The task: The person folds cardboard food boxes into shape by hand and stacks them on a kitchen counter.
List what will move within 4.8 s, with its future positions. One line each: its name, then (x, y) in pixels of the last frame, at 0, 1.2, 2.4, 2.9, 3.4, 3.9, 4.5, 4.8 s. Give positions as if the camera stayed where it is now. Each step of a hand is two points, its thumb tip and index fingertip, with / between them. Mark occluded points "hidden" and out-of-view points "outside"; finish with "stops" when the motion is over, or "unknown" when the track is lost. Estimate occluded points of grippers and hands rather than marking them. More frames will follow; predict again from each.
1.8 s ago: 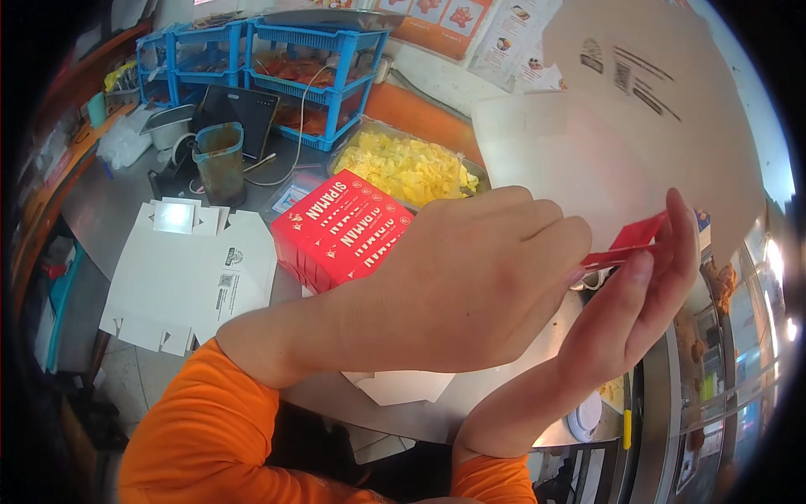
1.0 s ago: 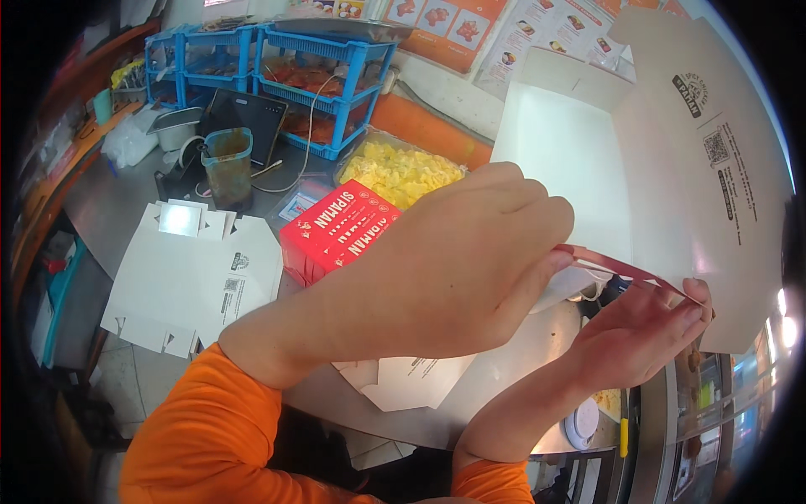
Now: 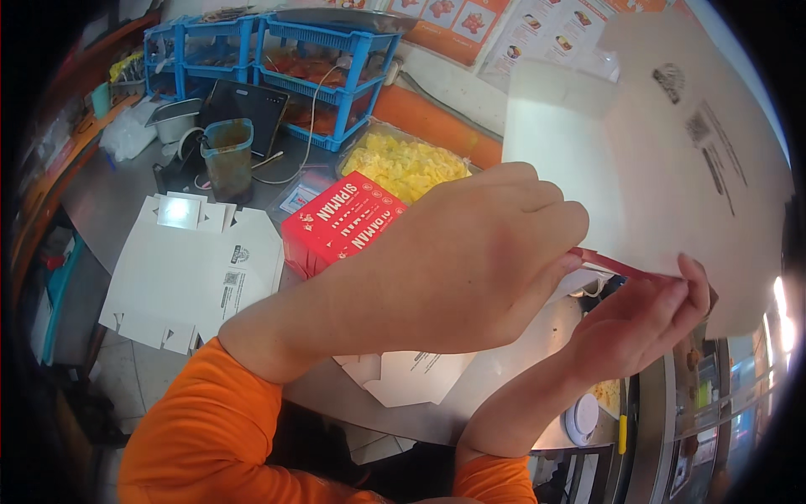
red and white cardboard food box: (617, 176) (598, 180) (592, 184) (553, 125) (707, 243) (537, 365) (527, 367) (527, 367)
left hand: (556, 264)/(548, 252) (547, 250)/(536, 239) (551, 243)/(535, 228) (546, 255)/(553, 242) (560, 383)/(594, 392) outside (480, 471)/(497, 473) (465, 491)/(469, 496)
right hand: (683, 287)/(687, 257) (639, 256)/(660, 227) (604, 247)/(620, 217) (592, 205)/(599, 175) (693, 315)/(684, 275) (545, 418)/(527, 399) (521, 416)/(522, 406) (525, 417)/(521, 407)

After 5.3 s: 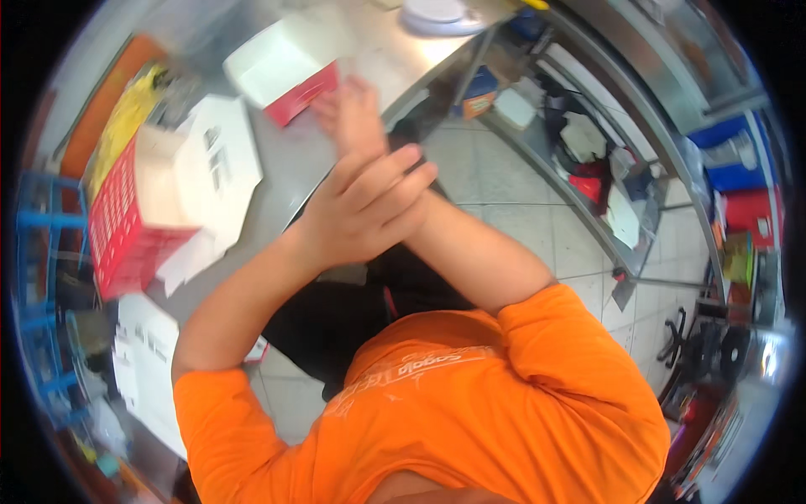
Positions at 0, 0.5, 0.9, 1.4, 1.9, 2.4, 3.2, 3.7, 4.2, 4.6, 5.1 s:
left hand: (401, 205)/(404, 202) (349, 165)/(366, 151) (389, 188)/(398, 176) (430, 166)/(426, 157) (419, 167)/(420, 157) (369, 230)/(368, 221) (323, 340)/(316, 338) (366, 360)/(357, 356) (345, 387)/(337, 387) (360, 415)/(344, 407) (351, 400)/(337, 400)
right hand: (343, 83)/(347, 78) (421, 145)/(421, 133) (418, 136)/(419, 135) (411, 145)/(415, 143) (405, 148)/(408, 142) (384, 148)/(381, 138) (375, 148)/(382, 136) (381, 150)/(379, 135) (372, 148)/(375, 134) (375, 146)/(378, 130) (372, 151)/(372, 136)

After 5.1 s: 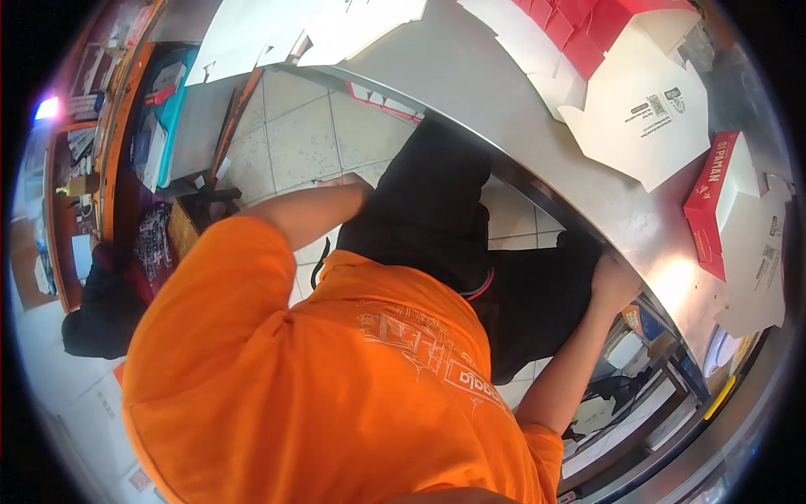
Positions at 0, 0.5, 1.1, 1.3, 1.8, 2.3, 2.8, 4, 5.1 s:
red and white cardboard food box: (739, 220) (739, 220) (739, 220) (739, 220) (739, 220) (739, 220) (739, 220) (681, 80) (679, 65)
left hand: (331, 213)/(327, 195) (339, 209)/(329, 187) (355, 235)/(350, 219) (353, 210)/(347, 199) (377, 181)/(376, 177) (474, 234)/(447, 226) (577, 99)/(589, 101) (608, 47)/(649, 16) (609, 34)/(646, 16)
right hand: (615, 247)/(626, 244) (620, 250)/(628, 255) (615, 251)/(621, 256) (615, 249)/(623, 250) (613, 240)/(631, 237) (613, 246)/(629, 240) (690, 285)/(714, 273) (641, 88)/(651, 72) (602, 63)/(614, 42)

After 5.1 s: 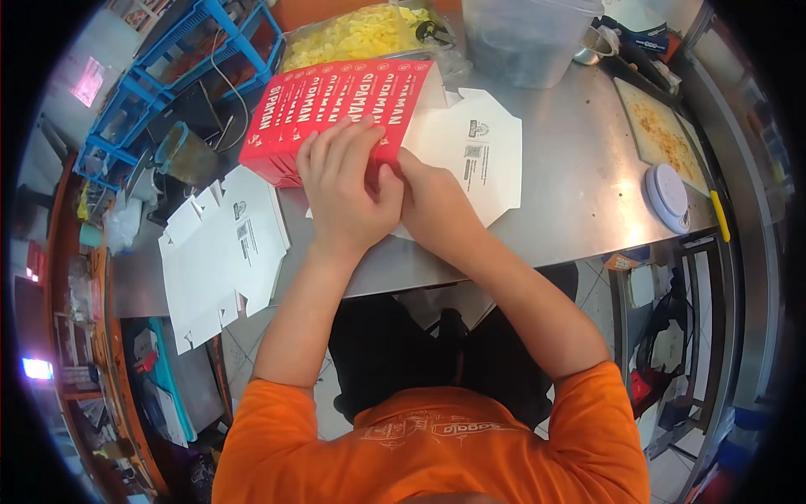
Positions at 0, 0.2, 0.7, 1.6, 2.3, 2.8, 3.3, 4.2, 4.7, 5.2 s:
red and white cardboard food box: (224, 256) (224, 256) (224, 256) (224, 256) (220, 252) (107, 138) (380, 37) outside outside outside
left hand: (376, 168)/(381, 129) (360, 172)/(373, 130) (369, 178)/(375, 131) (369, 164)/(351, 131) (184, 270)/(167, 278) unknown
right hand: (392, 185)/(388, 160) (422, 196)/(416, 178) (424, 193)/(417, 179) (504, 54)/(476, 57) (453, 62)/(433, 73) (451, 64)/(432, 76) (492, 45)/(450, 45) unknown

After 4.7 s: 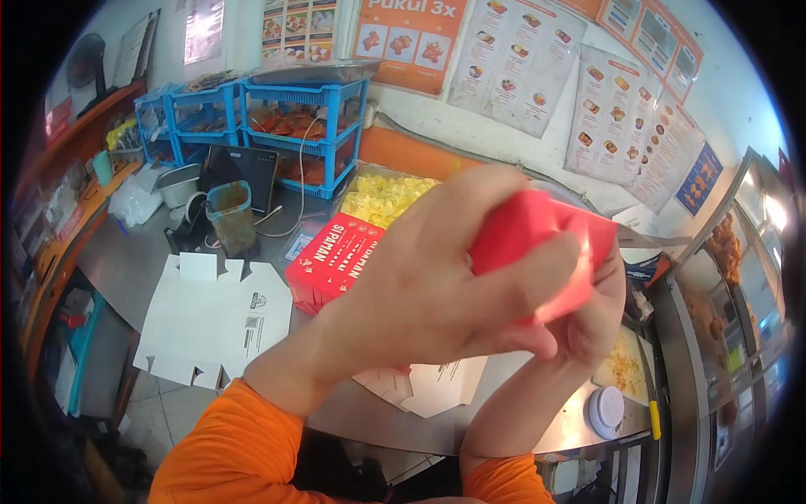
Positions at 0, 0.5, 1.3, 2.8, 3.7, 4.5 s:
red and white cardboard food box: (542, 252) (551, 264) (552, 311) (515, 207) (433, 163) (441, 176)
left hand: (555, 342)/(581, 243) (525, 370)/(548, 285) (520, 392)/(551, 298) (519, 344)/(550, 321) (306, 110)/(342, 93) (337, 121)/(378, 106)
right hand: (574, 252)/(572, 216) (609, 274)/(592, 212) (701, 286)/(662, 252) (601, 258)/(580, 280) (486, 256)/(497, 250) (509, 295)/(484, 214)

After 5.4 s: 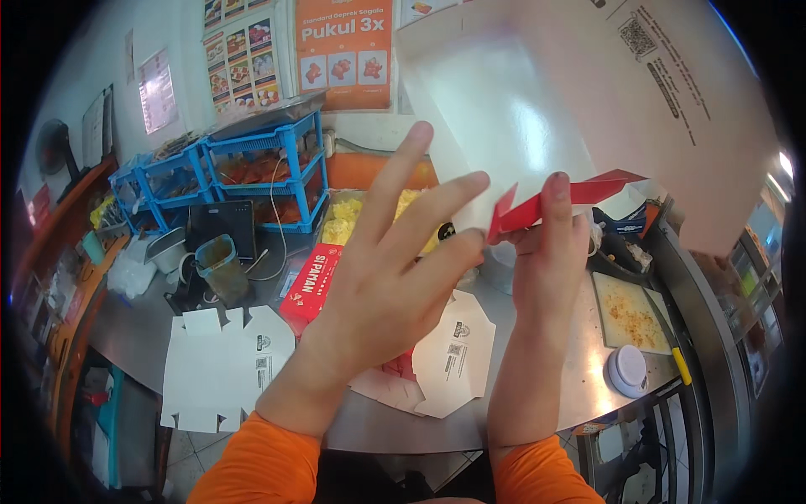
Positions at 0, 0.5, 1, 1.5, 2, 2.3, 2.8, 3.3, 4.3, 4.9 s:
red and white cardboard food box: (542, 120) (508, 134) (421, 103) (458, 203) (461, 225) (464, 214) (458, 194) (439, 192) (459, 179) (483, 154)
left hand: (469, 258)/(467, 244) (474, 280)/(474, 272) (399, 210)/(401, 201) (398, 267)/(389, 248) (390, 296)/(414, 287) (404, 263)/(396, 243) (389, 222)/(365, 209) (373, 212)/(353, 200) (404, 217)/(398, 141) (441, 278)/(497, 253)
right hand: (560, 170)/(525, 189) (558, 160)/(506, 170) (505, 213)/(505, 227) (482, 234)/(486, 206) (501, 214)/(506, 206) (497, 217)/(492, 199) (504, 215)/(514, 194) (471, 245)/(476, 224) (499, 205)/(494, 196) (499, 209)/(490, 210)

